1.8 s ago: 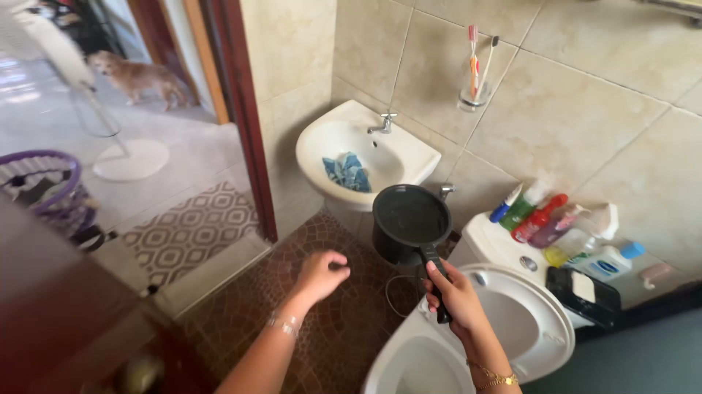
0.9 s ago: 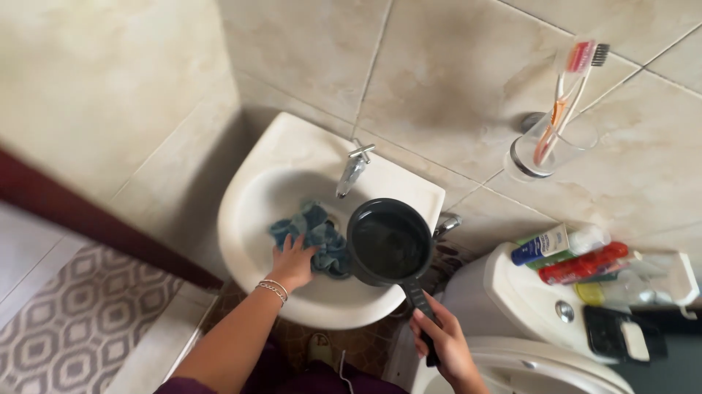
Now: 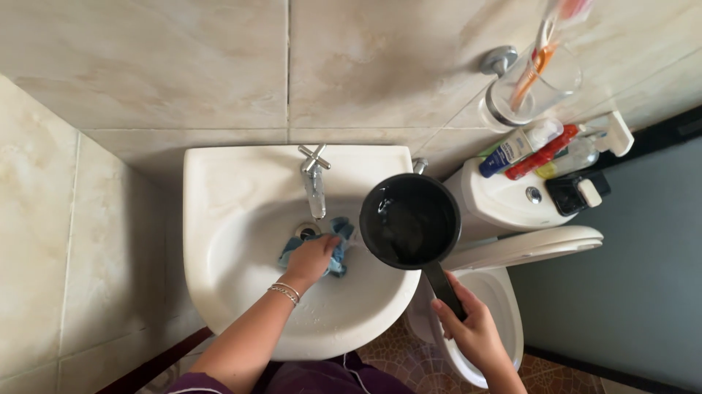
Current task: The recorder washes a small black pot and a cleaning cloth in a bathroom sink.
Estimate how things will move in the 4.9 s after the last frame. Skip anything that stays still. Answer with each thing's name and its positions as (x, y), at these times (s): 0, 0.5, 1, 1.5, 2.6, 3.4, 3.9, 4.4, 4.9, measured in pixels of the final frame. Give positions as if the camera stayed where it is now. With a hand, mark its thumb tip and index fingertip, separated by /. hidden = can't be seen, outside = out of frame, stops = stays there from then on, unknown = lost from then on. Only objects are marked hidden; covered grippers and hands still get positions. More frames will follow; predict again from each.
small black pot: (410, 222) (422, 227) (413, 188) (406, 203) (406, 170) (408, 156) stops
blue plaid cleaning cloth: (322, 251) (327, 269) (324, 268) (321, 263) (317, 260) (306, 261) (313, 257) (302, 252) (304, 248)
left hand: (337, 237)/(334, 242) (353, 248)/(343, 239) (309, 284)/(317, 252) (317, 252)/(314, 243) (309, 292)/(327, 266) (294, 283)/(307, 256) (270, 258)/(272, 249) (320, 272)/(312, 252) (318, 264)/(311, 245)
right hand: (433, 303)/(443, 273) (445, 308)/(455, 277) (435, 258)/(432, 231) (430, 280)/(438, 247) (423, 240)/(422, 217) (328, 284)/(331, 250) (375, 268)/(354, 251) (317, 247)/(326, 243) (326, 239)/(337, 230)

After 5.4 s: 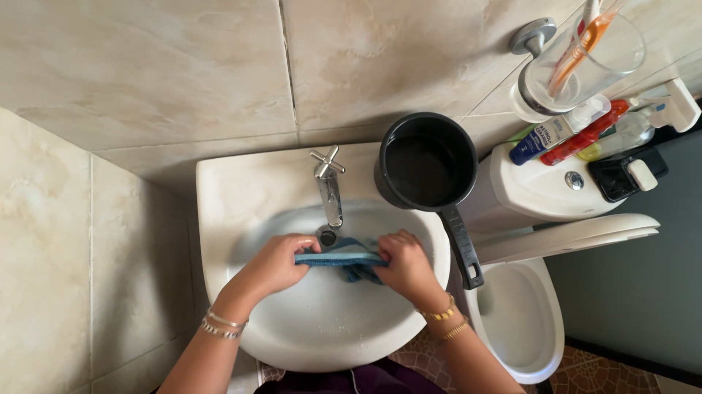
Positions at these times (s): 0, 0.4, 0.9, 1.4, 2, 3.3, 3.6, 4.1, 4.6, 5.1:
small black pot: (428, 163) (428, 163) (428, 163) (428, 163) (428, 163) (428, 163) (428, 163) (428, 163) (466, 189) (481, 192)
blue plaid cleaning cloth: (344, 259) (332, 280) (330, 262) (339, 253) (326, 276) (347, 267) (358, 258) (311, 272) (330, 279) (372, 266)
left hand: (305, 268)/(313, 257) (340, 311)/(329, 268) (331, 271)/(329, 268) (312, 256)/(321, 250) (352, 304)/(332, 254) (352, 277)/(343, 275) (380, 265)/(360, 275) (292, 240)/(291, 254) (357, 292)/(347, 242) (479, 232)/(465, 227)
right hand: (378, 266)/(390, 259) (339, 287)/(336, 258) (339, 262)/(339, 248) (361, 252)/(363, 244) (327, 269)/(338, 243) (368, 241)/(334, 251) (365, 237)/(351, 245) (358, 266)/(364, 256) (484, 277)/(467, 274) (581, 258)/(575, 252)

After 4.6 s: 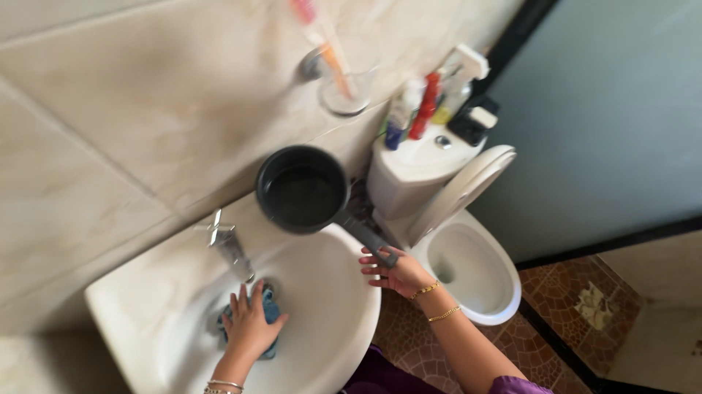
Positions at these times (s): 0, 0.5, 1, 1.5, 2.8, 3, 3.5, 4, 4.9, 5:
small black pot: (304, 190) (320, 186) (337, 187) (346, 174) (284, 219) stops
blue plaid cleaning cloth: (251, 320) (284, 289) (284, 289) (284, 289) (246, 316) (229, 329) (230, 289) (157, 323) (176, 337) (192, 332)
white soap bar: (483, 117) (483, 117) (485, 125) (496, 114) (283, 200) (294, 215) (235, 258) (192, 327) (257, 256) (255, 252)
left hand: (286, 317)/(259, 279) (346, 216)/(343, 216) (349, 223)/(350, 228) (356, 215)/(354, 220) (236, 318)/(243, 310) (202, 333)/(236, 306) (234, 280)/(248, 262) (152, 314)/(193, 276) (104, 369)/(132, 327) (136, 364)/(152, 329)
right hand: (375, 249)/(365, 253) (452, 193)/(448, 191) (477, 132)/(489, 114) (498, 122)/(498, 113) (286, 207)/(281, 191) (286, 216)/(285, 211) (225, 271)/(205, 258) (185, 342)/(165, 302) (259, 263)/(235, 249) (254, 261)/(234, 244)

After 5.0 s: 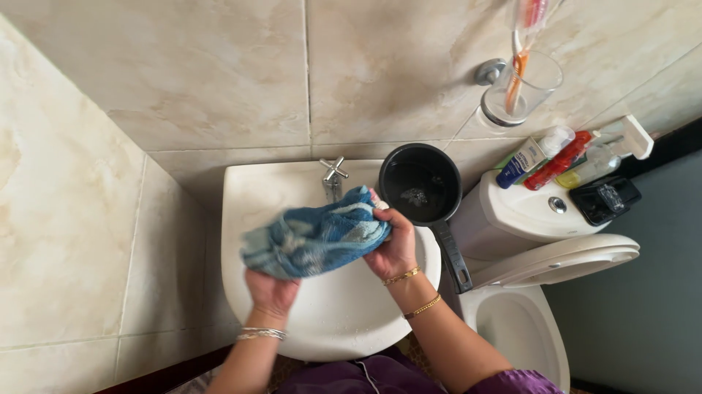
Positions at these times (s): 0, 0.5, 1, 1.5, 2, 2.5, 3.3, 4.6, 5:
blue plaid cleaning cloth: (315, 235) (298, 248) (279, 249) (285, 239) (342, 223) (335, 226) (301, 263) (269, 252) (292, 255)
white soap bar: (380, 204) (362, 220) (316, 236) hidden hidden hidden hidden hidden hidden
left hand: (254, 240)/(277, 221) (276, 231)/(307, 219) (279, 229)/(322, 212) (245, 220)/(292, 197) (330, 214)/(318, 192) (310, 231)/(330, 224) (294, 222)/(335, 212) (282, 224)/(293, 205) (275, 236)/(282, 220)
right hand: (377, 210)/(365, 189) (350, 221)/(343, 203) (297, 235)/(301, 210) (356, 193)/(340, 188) (367, 212)/(342, 204) (337, 236)/(338, 210) (302, 218)/(309, 203) (294, 214)/(296, 212) (267, 244)/(266, 207)

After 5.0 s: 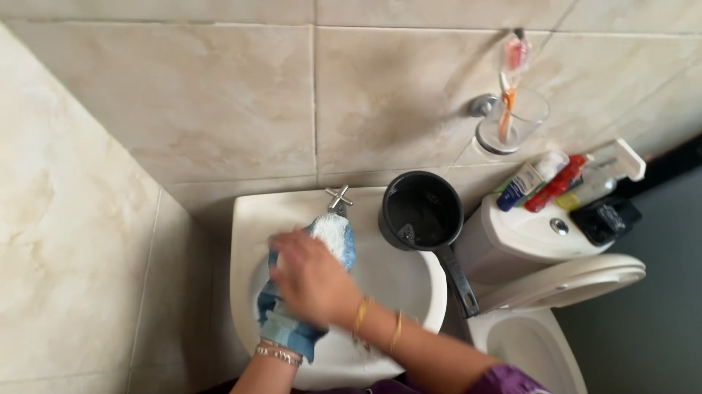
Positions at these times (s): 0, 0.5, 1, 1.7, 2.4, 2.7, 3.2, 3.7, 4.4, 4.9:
small black pot: (421, 211) (421, 211) (421, 211) (421, 211) (421, 211) (421, 211) (421, 211) (440, 235) (365, 335) (355, 331)
blue plaid cleaning cloth: (302, 287) (337, 280) (498, 285) outside (698, 221) (686, 211) (596, 232) (421, 299) (328, 355) (342, 319)
white soap bar: hidden (418, 264) (626, 257) (617, 224) (613, 225) (614, 221) (638, 243) stops
left hand: (284, 267)/(290, 251) (377, 251)/(384, 237) (592, 269)/(601, 253) outside outside outside (579, 153)/(645, 161) (396, 208)/(422, 231) (330, 273)/(352, 295) (367, 298)/(362, 292)
right hand: (278, 277)/(277, 241) (414, 243)/(398, 233) (635, 261)/(625, 252) (619, 225)/(614, 223) (613, 223)/(605, 225) (622, 215)/(615, 215) (494, 236)/(475, 239) (444, 264)/(441, 279) (382, 334)/(386, 347) (388, 342)/(391, 326)

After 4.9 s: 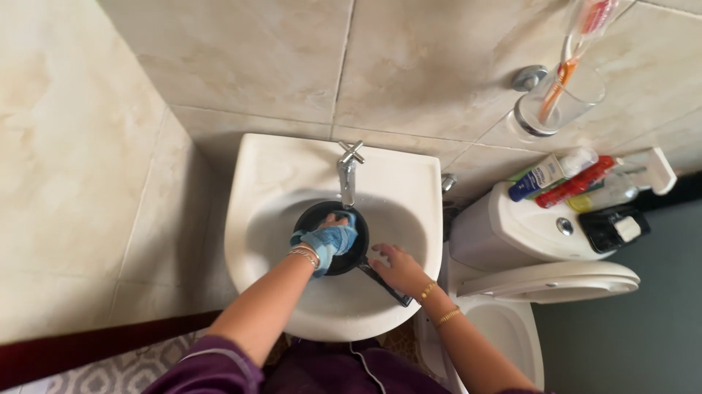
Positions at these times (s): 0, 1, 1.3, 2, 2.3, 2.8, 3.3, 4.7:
blue plaid cleaning cloth: (328, 241) (340, 221) (361, 224) (354, 213) (364, 231) (362, 210) (368, 209) (370, 216)
left hand: (355, 224)/(351, 220) (291, 186)/(321, 198) (348, 187)/(360, 203) (328, 174)/(331, 189) (355, 185)/(367, 201) (343, 236)/(330, 228) (355, 166)/(376, 178) (373, 183)/(382, 196)
right hand: (369, 263)/(374, 252) (388, 199)/(373, 187) (363, 185)/(367, 187) (391, 219)/(384, 210) (362, 181)/(360, 190) (426, 151)/(422, 162) (380, 177)/(367, 176) (380, 167)/(375, 179)

